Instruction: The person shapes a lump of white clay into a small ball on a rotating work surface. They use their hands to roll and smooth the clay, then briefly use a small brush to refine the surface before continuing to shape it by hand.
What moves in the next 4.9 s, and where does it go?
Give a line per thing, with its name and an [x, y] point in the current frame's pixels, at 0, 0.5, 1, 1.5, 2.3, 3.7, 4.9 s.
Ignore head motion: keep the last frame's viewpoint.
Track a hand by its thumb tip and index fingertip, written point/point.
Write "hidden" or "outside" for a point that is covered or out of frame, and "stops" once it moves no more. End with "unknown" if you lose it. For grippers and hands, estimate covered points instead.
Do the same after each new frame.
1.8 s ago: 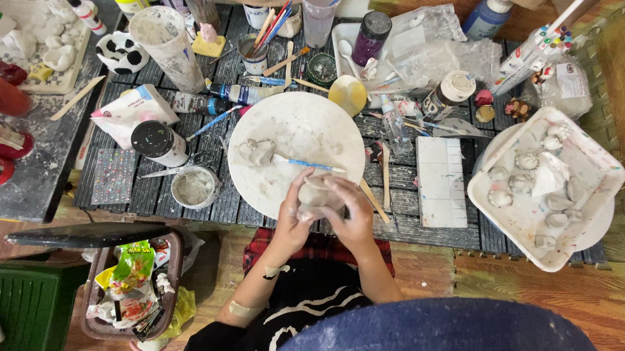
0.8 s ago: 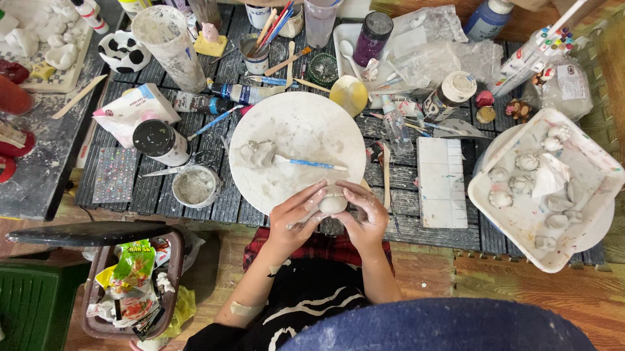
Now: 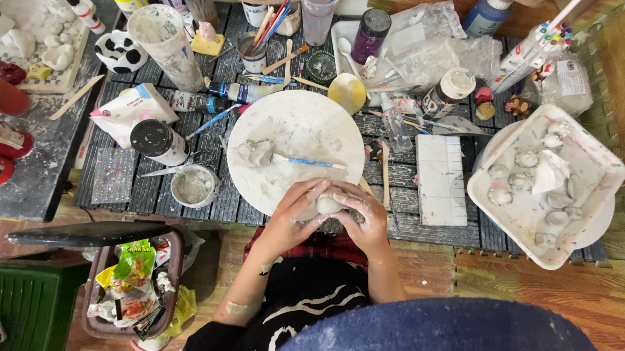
left hand: [325, 221]/[323, 184] [321, 220]/[327, 196] [329, 220]/[312, 176] [317, 200]/[321, 176] [330, 221]/[319, 182] [324, 204]/[323, 181] [322, 213]/[326, 186]
right hand: [330, 214]/[340, 196] [330, 218]/[336, 192] [325, 217]/[332, 193] [322, 209]/[337, 183] [336, 202]/[320, 183] [331, 204]/[321, 186] [331, 211]/[323, 182]

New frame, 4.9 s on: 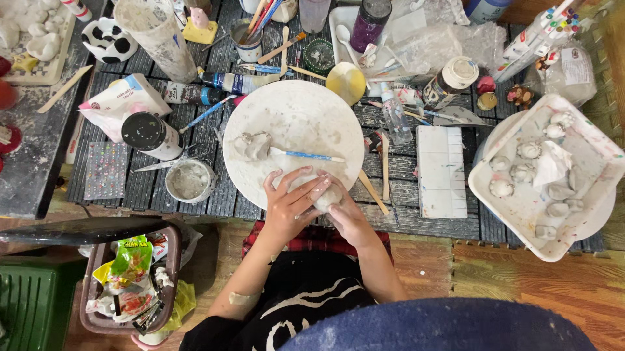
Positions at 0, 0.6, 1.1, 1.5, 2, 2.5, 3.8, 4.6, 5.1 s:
rounded white clay piece: [325, 194] [327, 197] [334, 207] [334, 204] [330, 202] [334, 203] [330, 203] [325, 205] [314, 199]
left hand: [324, 209]/[328, 183] [326, 211]/[332, 186] [336, 219]/[338, 191] [331, 216]/[337, 192] [328, 218]/[334, 194] [332, 217]/[337, 193] [331, 220]/[331, 195] [328, 219]/[326, 185] [317, 212]/[309, 183]
right hand: [333, 207]/[324, 177] [327, 211]/[324, 179] [350, 209]/[318, 186] [344, 212]/[326, 178] [337, 215]/[326, 178] [334, 218]/[325, 181] [338, 213]/[326, 184] [333, 212]/[328, 179] [308, 213]/[322, 176]

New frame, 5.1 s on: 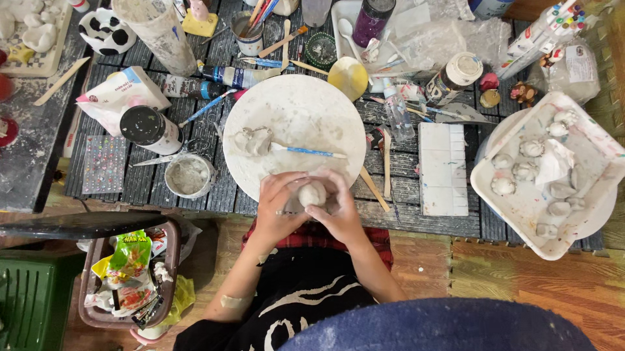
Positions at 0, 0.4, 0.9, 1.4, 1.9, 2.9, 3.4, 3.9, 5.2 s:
rounded white clay piece: [312, 195] [316, 196] [321, 193] [324, 192] stops
left hand: [315, 208]/[307, 179] [321, 209]/[312, 180] [326, 208]/[318, 180] [325, 206]/[322, 182] [325, 206]/[323, 183] [326, 207]/[319, 180] [320, 205]/[316, 181] [321, 205]/[317, 185] [314, 206]/[316, 174]
right hand: [306, 209]/[320, 171] [307, 208]/[318, 177] [330, 193]/[321, 172] [334, 186]/[320, 172] [330, 188]/[321, 174] [336, 183]/[326, 176] [330, 185]/[324, 166] [334, 183]/[331, 172] [327, 192]/[327, 178]

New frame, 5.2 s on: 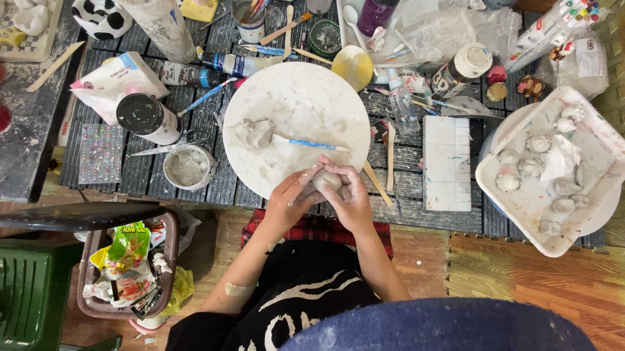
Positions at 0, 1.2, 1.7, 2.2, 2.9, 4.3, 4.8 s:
left hand: [315, 199]/[317, 167] [323, 198]/[308, 159] [320, 193]/[307, 158] [315, 192]/[311, 161] [322, 193]/[311, 159] [318, 197]/[316, 167] [319, 197]/[314, 169]
right hand: [328, 185]/[329, 171] [323, 185]/[329, 161] [315, 187]/[320, 167] [318, 185]/[325, 170] [326, 178]/[320, 162] [327, 181]/[325, 157] [321, 185]/[320, 161]

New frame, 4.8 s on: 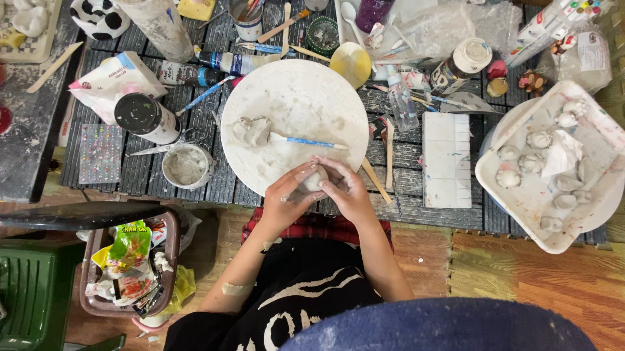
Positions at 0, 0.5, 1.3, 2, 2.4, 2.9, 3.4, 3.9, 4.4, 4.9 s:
right hand: [321, 183]/[320, 159] [322, 182]/[313, 164] [318, 186]/[320, 171] [324, 179]/[335, 148] [317, 180]/[324, 155] [327, 174]/[328, 151] [332, 173]/[339, 147] [316, 188]/[328, 162] [329, 179]/[324, 163] [330, 173]/[323, 163]

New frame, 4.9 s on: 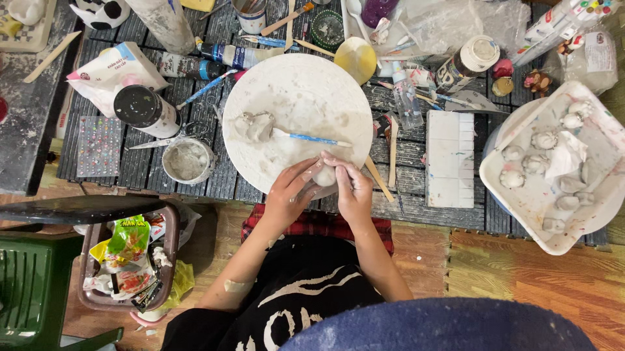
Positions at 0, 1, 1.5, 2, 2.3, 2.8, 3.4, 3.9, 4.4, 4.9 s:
rounded white clay piece: [324, 175] [325, 174] [319, 175] [318, 175] [320, 175] [322, 175] [321, 175] [310, 174] [311, 181] [311, 179]
right hand: [332, 169]/[325, 158] [314, 185]/[323, 159] [320, 178]/[321, 161] [324, 172]/[319, 163] [320, 177]/[327, 170] [324, 174]/[333, 173] [332, 166]/[329, 166] [320, 182]/[324, 157] [318, 185]/[320, 163] [319, 187]/[319, 162]

